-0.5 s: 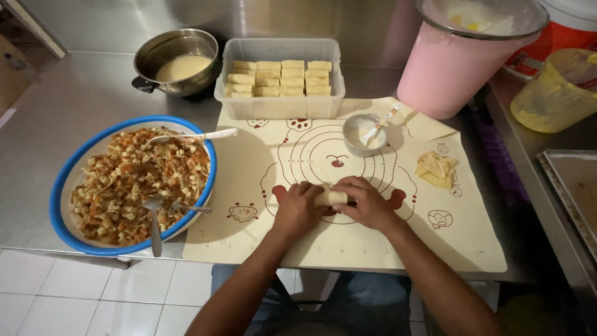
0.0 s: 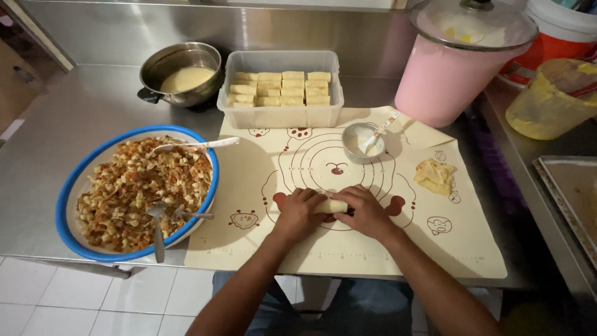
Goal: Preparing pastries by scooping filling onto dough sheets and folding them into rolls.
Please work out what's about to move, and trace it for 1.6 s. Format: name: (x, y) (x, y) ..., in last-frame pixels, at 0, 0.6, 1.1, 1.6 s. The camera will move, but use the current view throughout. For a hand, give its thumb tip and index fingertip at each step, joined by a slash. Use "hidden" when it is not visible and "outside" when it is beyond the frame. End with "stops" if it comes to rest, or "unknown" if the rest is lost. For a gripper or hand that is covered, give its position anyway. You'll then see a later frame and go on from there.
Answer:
pale yellow filled pastry roll: (331, 206) (330, 196) (329, 191) (322, 187)
left hand: (327, 217)/(327, 198) (325, 207)/(327, 187) (315, 191)/(318, 170) (286, 153)/(283, 141)
right hand: (336, 213)/(330, 197) (337, 209)/(332, 185) (338, 205)/(331, 179) (324, 199)/(320, 184)

